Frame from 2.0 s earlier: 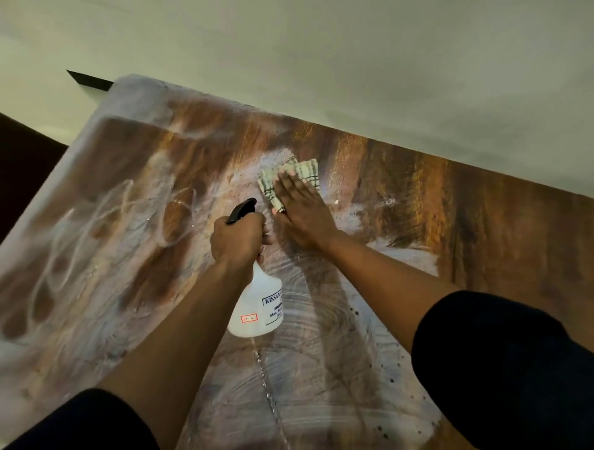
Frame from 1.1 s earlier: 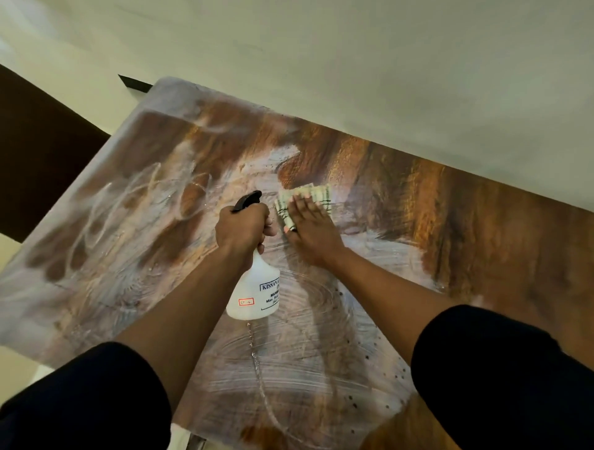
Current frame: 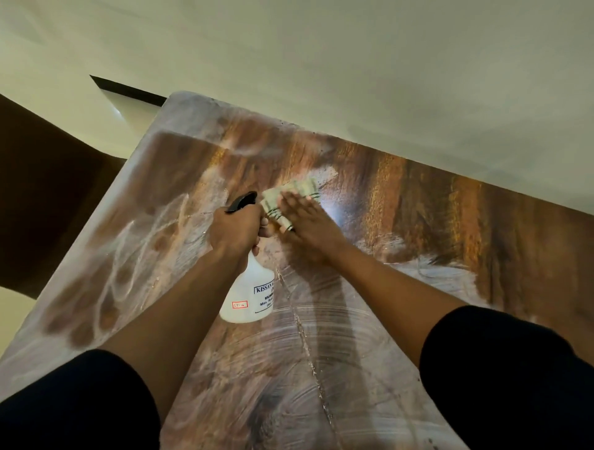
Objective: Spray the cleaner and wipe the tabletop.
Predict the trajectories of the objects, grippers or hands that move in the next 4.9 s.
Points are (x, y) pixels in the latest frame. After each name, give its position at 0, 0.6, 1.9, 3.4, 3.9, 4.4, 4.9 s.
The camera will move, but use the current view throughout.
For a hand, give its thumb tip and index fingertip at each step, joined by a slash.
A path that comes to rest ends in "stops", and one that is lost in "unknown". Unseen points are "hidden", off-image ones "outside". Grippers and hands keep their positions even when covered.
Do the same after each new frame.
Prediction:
white spray bottle with black trigger: (249, 285) (234, 267) (233, 212) (147, 232) (142, 216) (138, 211) (128, 216)
folded checked cloth: (291, 201) (304, 171) (365, 144) (224, 107) (181, 135) (228, 102) (145, 115)
left hand: (258, 217)/(263, 220) (242, 200)/(248, 204) (250, 151)/(253, 141) (148, 167)/(150, 167) (149, 153)/(148, 146) (143, 156)/(137, 156) (133, 158)/(133, 157)
right hand: (281, 226)/(282, 198) (277, 190)/(294, 162) (339, 147)/(359, 133) (211, 122)/(217, 99) (180, 160)/(172, 133) (204, 112)/(219, 90) (140, 136)/(133, 115)

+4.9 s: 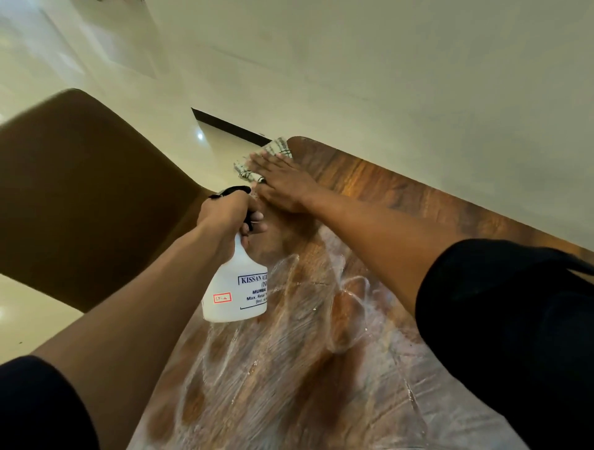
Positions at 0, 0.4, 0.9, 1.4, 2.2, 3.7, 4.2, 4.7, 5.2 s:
white spray bottle with black trigger: (236, 279) (241, 291) (233, 308) (216, 378) outside outside outside outside outside
folded checked cloth: (265, 161) (317, 138) (339, 150) (220, 232) (188, 310) (195, 297) (251, 305) (117, 419) (144, 390)
left hand: (253, 212)/(254, 211) (253, 218)/(253, 213) (247, 234)/(250, 238) (224, 289)/(227, 291) (182, 408)/(183, 412) outside outside outside outside
right hand: (256, 184)/(251, 159) (293, 146)/(308, 126) (316, 162)/(330, 139) (218, 273)/(206, 238) (184, 355)/(167, 313) (178, 335)/(178, 289) (238, 338)/(239, 294) outside/(95, 412) (125, 439)/(129, 376)

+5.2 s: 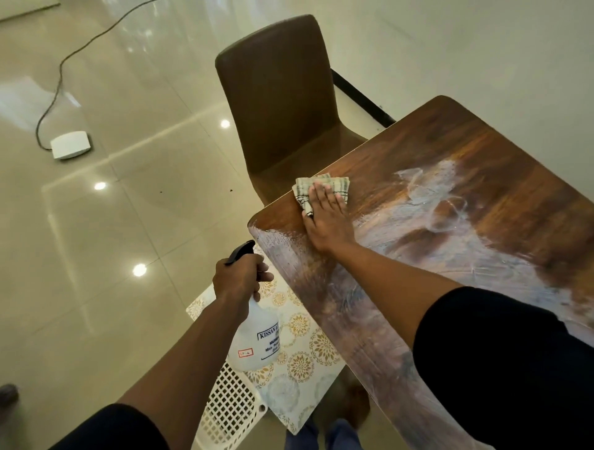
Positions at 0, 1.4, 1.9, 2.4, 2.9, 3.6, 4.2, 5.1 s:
white spray bottle with black trigger: (254, 334) (258, 377) (268, 391) (257, 398) (254, 403) (264, 425) (283, 428) outside
folded checked cloth: (321, 194) (295, 260) (370, 258) (295, 270) (278, 252) (336, 312) (376, 354) (408, 417)
left hand: (259, 261)/(262, 259) (266, 296)/(273, 306) (286, 307)/(293, 313) (268, 313)/(273, 319) (267, 313)/(270, 314) (289, 332)/(298, 334) (322, 345)/(333, 357) (364, 439)/outside
right hand: (304, 213)/(314, 185) (281, 291)/(283, 257) (353, 280)/(363, 248) (280, 301)/(284, 266) (268, 284)/(267, 250) (316, 346)/(326, 306) (363, 394)/(369, 351) outside/(397, 408)

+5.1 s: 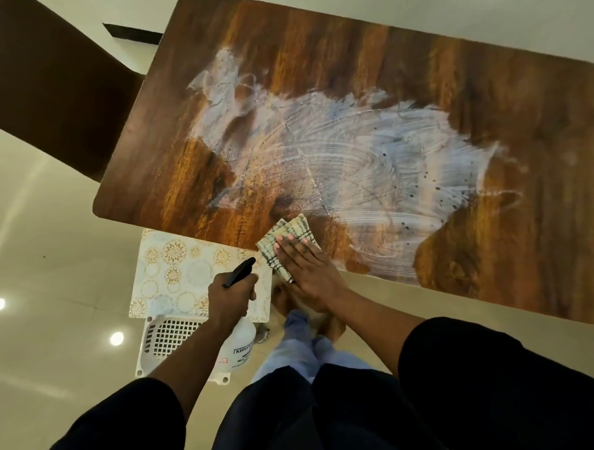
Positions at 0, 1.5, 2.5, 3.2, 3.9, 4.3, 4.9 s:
white spray bottle with black trigger: (238, 340) (318, 334) (249, 313) (204, 300) (210, 288) (239, 290) (303, 297)
folded checked cloth: (289, 245) (441, 259) (295, 231) (226, 209) (281, 172) (290, 213) (372, 203)
left hand: (255, 275)/(258, 288) (349, 281)/(348, 293) (263, 251)/(269, 260) (207, 237)/(213, 247) (219, 227)/(225, 238) (256, 230)/(259, 241) (323, 237)/(323, 245)
right hand: (285, 278)/(281, 246) (422, 278)/(435, 249) (289, 262)/(286, 232) (223, 241)/(217, 211) (264, 195)/(274, 167) (285, 242)/(284, 213) (352, 223)/(364, 198)

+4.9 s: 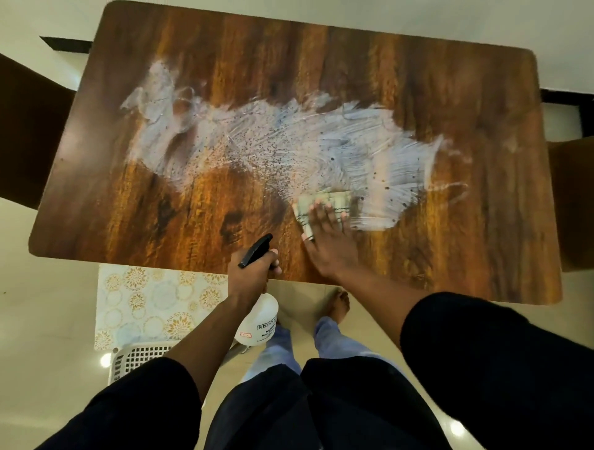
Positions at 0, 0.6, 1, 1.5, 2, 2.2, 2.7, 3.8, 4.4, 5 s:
white spray bottle with black trigger: (257, 316) (298, 306) (319, 299) (338, 290) (345, 279) (347, 273) (333, 253) (404, 233) (436, 215) (441, 211)
folded checked cloth: (322, 212) (368, 207) (369, 213) (428, 201) (412, 209) (387, 223) (475, 209) (495, 171) (510, 138) (478, 144)
left hand: (273, 252)/(275, 261) (311, 244)/(314, 253) (334, 236)/(338, 248) (358, 229)/(361, 244) (368, 221)/(368, 232) (372, 220)/(375, 224) (373, 206)/(371, 208) (430, 184)/(435, 172) (459, 172)/(460, 182) (459, 166)/(459, 174)
right hand: (304, 234)/(314, 206) (358, 228)/(363, 200) (349, 238)/(361, 208) (416, 222)/(422, 195) (400, 230)/(399, 205) (375, 252)/(368, 226) (453, 211)/(466, 200) (471, 180)/(484, 163) (499, 155)/(502, 135) (468, 164)/(465, 145)

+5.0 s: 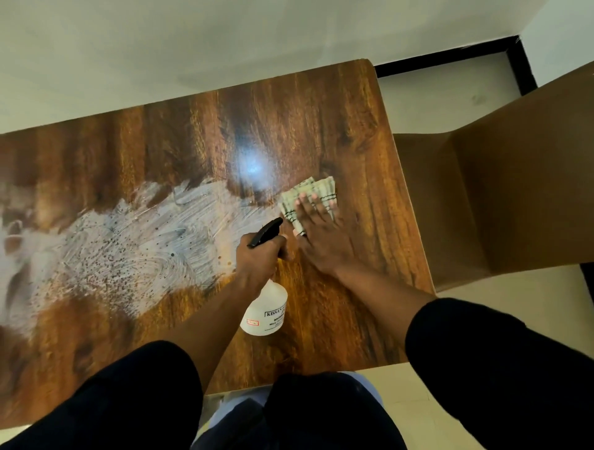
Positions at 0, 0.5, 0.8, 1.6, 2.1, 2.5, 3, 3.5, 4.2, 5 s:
white spray bottle with black trigger: (265, 305) (236, 333) (231, 341) (183, 376) (145, 385) (126, 385) (122, 377) (149, 356) (149, 343) (127, 339)
folded checked cloth: (308, 202) (342, 176) (257, 220) (282, 220) (202, 282) (280, 245) (167, 277) (263, 183) (192, 199) (135, 231)
left hand: (280, 243)/(283, 251) (246, 268)/(247, 278) (229, 274)/(236, 280) (187, 304)/(188, 307) (149, 313)/(158, 320) (134, 317)/(141, 324) (128, 309)/(134, 318) (149, 288)/(156, 296) (144, 279)/(145, 279) (120, 276)/(127, 277)
right hand: (298, 232)/(301, 202) (321, 196)/(332, 171) (247, 252)/(247, 220) (262, 245)/(273, 215) (203, 311)/(198, 279) (256, 261)/(276, 237) (168, 309)/(164, 277) (249, 204)/(258, 177) (192, 226)/(188, 197) (142, 262)/(128, 235)

